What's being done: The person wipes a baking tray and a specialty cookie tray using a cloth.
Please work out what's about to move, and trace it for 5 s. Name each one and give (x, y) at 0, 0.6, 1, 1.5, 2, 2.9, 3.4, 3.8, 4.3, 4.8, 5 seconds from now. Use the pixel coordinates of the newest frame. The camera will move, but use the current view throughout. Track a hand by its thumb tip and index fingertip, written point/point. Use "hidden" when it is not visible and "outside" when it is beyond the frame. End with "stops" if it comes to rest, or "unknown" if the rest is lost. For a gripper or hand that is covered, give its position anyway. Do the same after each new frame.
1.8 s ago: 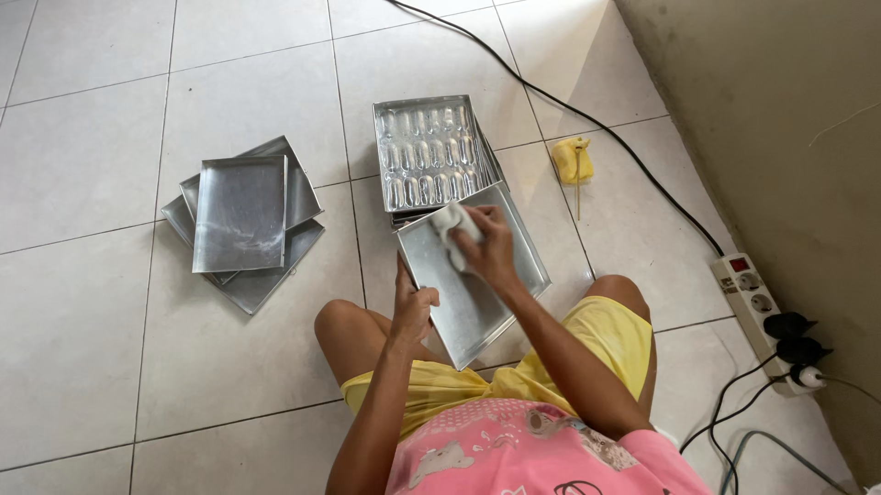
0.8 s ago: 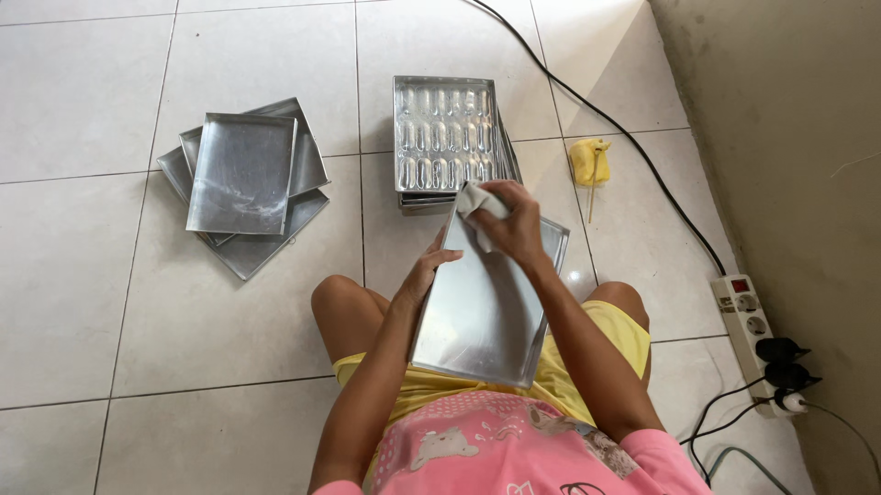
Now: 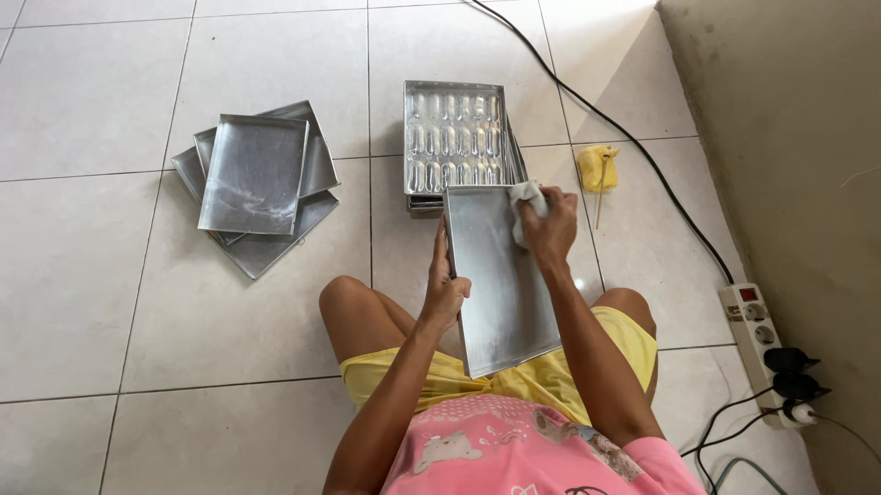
plain rectangular metal baking tray: (505, 275) (502, 269) (489, 281) (501, 267) (492, 271) (477, 246) (481, 260) (500, 283) (496, 278) (504, 297) (504, 292)
white wiping cloth: (526, 208) (531, 205) (478, 217) (498, 220) (514, 215) (530, 234) (526, 242) (540, 230) (542, 218) (489, 221) (474, 263)
left hand: (466, 296)/(440, 214) (477, 304)/(456, 231) (458, 256)/(452, 189) (467, 290)/(444, 211) (451, 248)/(426, 212) (423, 216)/(409, 200) (429, 234)/(416, 214) (451, 247)/(447, 220) (441, 251)/(436, 222) (462, 216)/(456, 189) (458, 218)/(457, 193)
right hand: (519, 205)/(537, 192) (524, 193)/(544, 182) (466, 221)/(478, 201) (486, 219)/(503, 206) (507, 213)/(525, 202) (535, 224)/(544, 211) (523, 236)/(549, 217) (530, 226)/(567, 205) (531, 212)/(571, 195) (478, 224)/(499, 192) (466, 274)/(473, 252)

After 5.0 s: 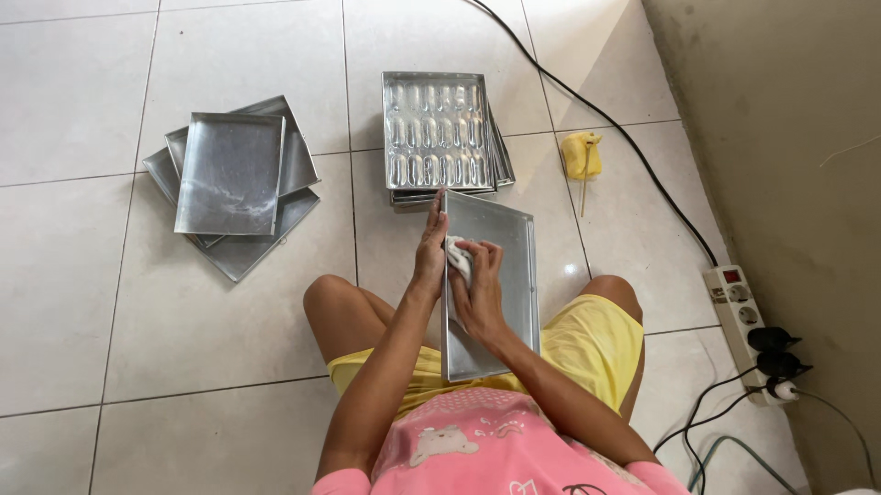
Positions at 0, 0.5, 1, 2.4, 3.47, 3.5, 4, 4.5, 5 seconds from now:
plain rectangular metal baking tray: (490, 286) (484, 308) (462, 269) (487, 276) (471, 256) (470, 254) (470, 257) (476, 264) (471, 251)
white wiping cloth: (458, 258) (453, 272) (455, 291) (447, 219) (467, 222) (451, 231) (443, 245) (449, 250) (460, 220)
left hand: (440, 213)/(439, 187) (445, 217)/(443, 208) (404, 188)/(411, 179) (454, 259)/(437, 206) (431, 222)/(426, 194) (432, 219)/(427, 192) (429, 225)/(425, 198) (439, 236)/(434, 208) (413, 227)/(408, 203)
right hand: (452, 270)/(457, 247) (450, 276)/(452, 260) (448, 296)/(449, 276) (434, 218)/(446, 195) (465, 223)/(476, 202) (449, 234)/(458, 210) (430, 249)/(444, 227) (441, 248)/(451, 231) (451, 220)/(469, 206)

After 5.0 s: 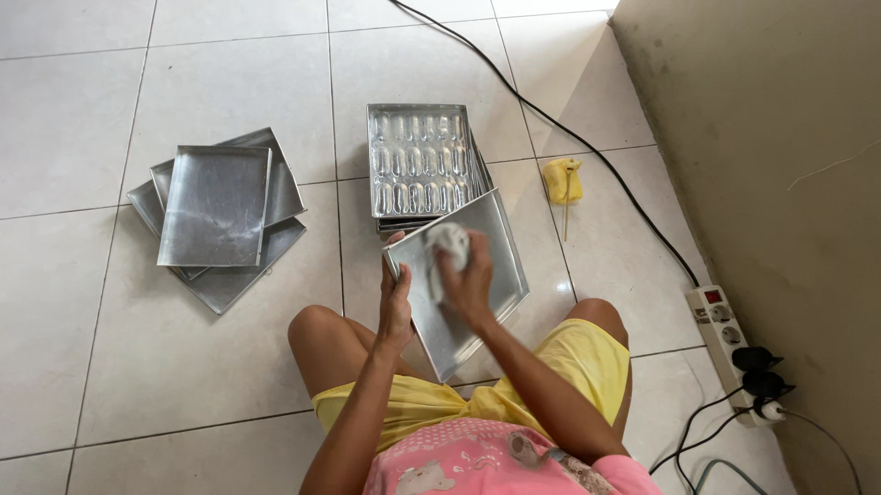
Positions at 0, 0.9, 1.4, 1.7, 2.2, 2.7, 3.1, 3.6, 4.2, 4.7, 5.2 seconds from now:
plain rectangular metal baking tray: (456, 281) (446, 276) (476, 287) (474, 291) (467, 311) (485, 296) (481, 283) (482, 274) (485, 287) (473, 290) (475, 276)
white wiping cloth: (445, 250) (496, 256) (501, 239) (481, 245) (479, 226) (474, 217) (452, 270) (448, 279) (487, 219) (471, 219) (511, 217)
left hand: (397, 259)/(393, 234) (371, 248)/(375, 225) (417, 252)/(419, 230) (412, 267)/(414, 244) (440, 253)/(447, 223) (451, 255)/(449, 228) (442, 250)/(444, 236) (443, 249)/(427, 221) (449, 300)/(431, 238) (448, 261)/(454, 217) (449, 276)/(438, 242)
right hand: (435, 250)/(453, 236) (488, 256)/(508, 251) (489, 236)/(506, 232) (471, 238)/(487, 229) (464, 225)/(485, 209) (469, 223)/(480, 206) (450, 271)/(453, 263) (448, 284)/(449, 276) (479, 216)/(498, 207) (459, 220)/(479, 190) (505, 214)/(527, 199)

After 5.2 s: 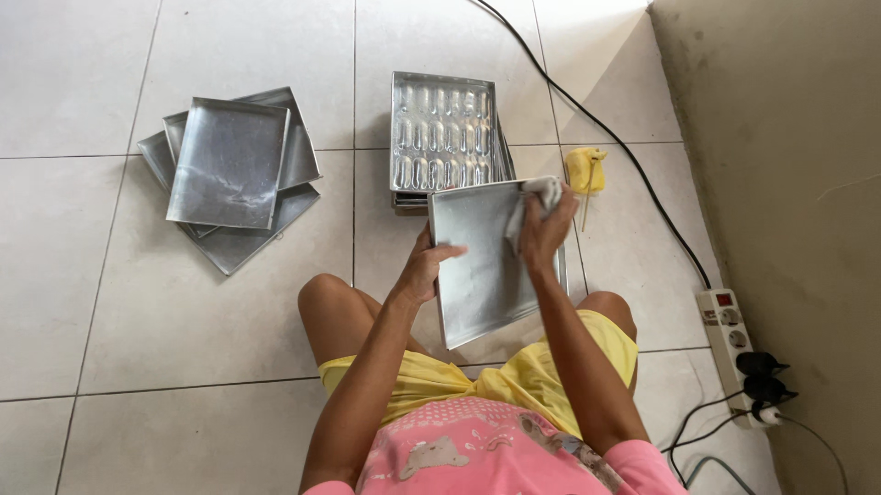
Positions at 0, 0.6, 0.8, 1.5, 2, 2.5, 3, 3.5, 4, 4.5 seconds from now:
plain rectangular metal baking tray: (497, 258) (490, 261) (478, 250) (478, 241) (489, 261) (486, 261) (501, 277) (502, 280) (505, 307) (494, 299)
white wiping cloth: (535, 202) (500, 222) (464, 246) (529, 233) (527, 208) (537, 196) (482, 200) (487, 206) (486, 229) (469, 242)
left hand: (470, 257)/(462, 221) (455, 215)/(463, 200) (442, 218)/(447, 206) (424, 203)/(426, 185) (438, 219)/(435, 194) (432, 237)/(433, 204) (472, 206)/(466, 184) (469, 210)/(470, 188) (482, 226)/(483, 206) (462, 224)/(463, 202)
right hand: (529, 199)/(553, 185) (491, 219)/(501, 211) (455, 244)/(466, 232) (525, 226)/(538, 223) (520, 201)/(537, 200) (527, 187)/(549, 183) (476, 206)/(490, 181) (484, 211)/(485, 189) (483, 232)/(488, 222) (469, 248)/(467, 234)

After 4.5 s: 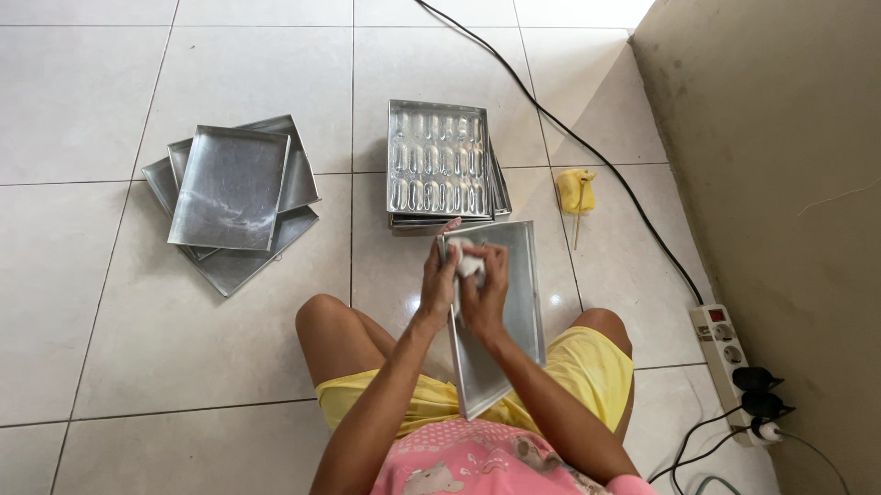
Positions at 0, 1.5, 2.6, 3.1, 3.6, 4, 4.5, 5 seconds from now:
plain rectangular metal baking tray: (491, 313) (491, 266) (472, 253) (477, 288) (471, 262) (482, 262) (490, 289) (484, 279)
white wiping cloth: (467, 258) (540, 210) (516, 247) (524, 236) (513, 210) (478, 214) (503, 198) (462, 256)
left hand: (459, 241)/(460, 220) (455, 257)/(447, 224) (421, 243)/(415, 218) (427, 270)/(415, 242) (421, 249)/(407, 224) (426, 243)/(413, 219) (425, 248)/(459, 236) (440, 239)/(448, 228)
right hand: (466, 264)/(465, 251) (544, 201)/(555, 190) (522, 243)/(532, 236) (528, 230)/(544, 223) (516, 203)/(525, 196) (476, 205)/(487, 198) (492, 193)/(505, 177) (455, 255)/(460, 247)

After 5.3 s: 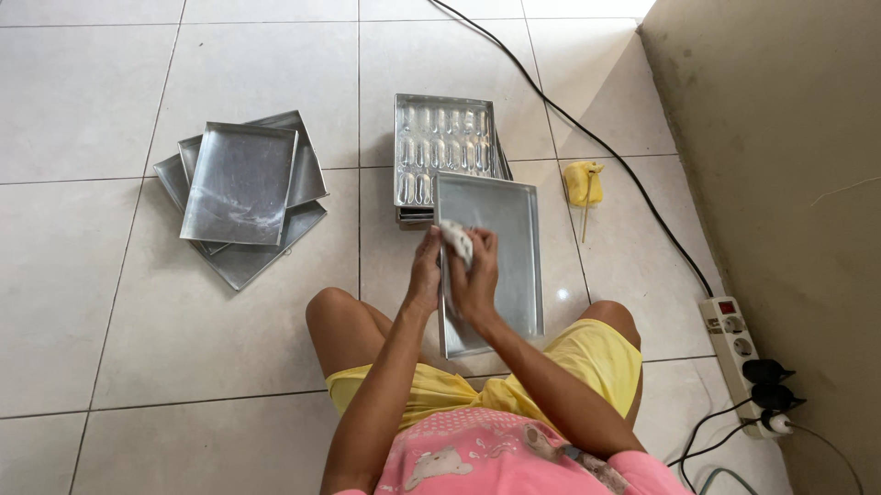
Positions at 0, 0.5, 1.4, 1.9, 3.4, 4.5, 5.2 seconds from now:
plain rectangular metal baking tray: (489, 264) (485, 248) (503, 273) (509, 268) (498, 259) (484, 255) (499, 276)
white wiping cloth: (456, 242) (460, 243) (475, 234) (535, 206) (547, 201) (519, 238) (472, 236)
left hand: (435, 229)/(449, 221) (450, 221)/(445, 199) (460, 252)/(446, 219) (467, 266)/(456, 218) (460, 250)/(455, 235) (453, 237)/(443, 214) (464, 247)/(451, 217)
right hand: (450, 247)/(453, 239) (452, 246)/(454, 237) (481, 237)/(482, 222) (531, 196)/(541, 189) (547, 195)/(563, 182) (518, 238)/(525, 229) (469, 235)/(469, 217)

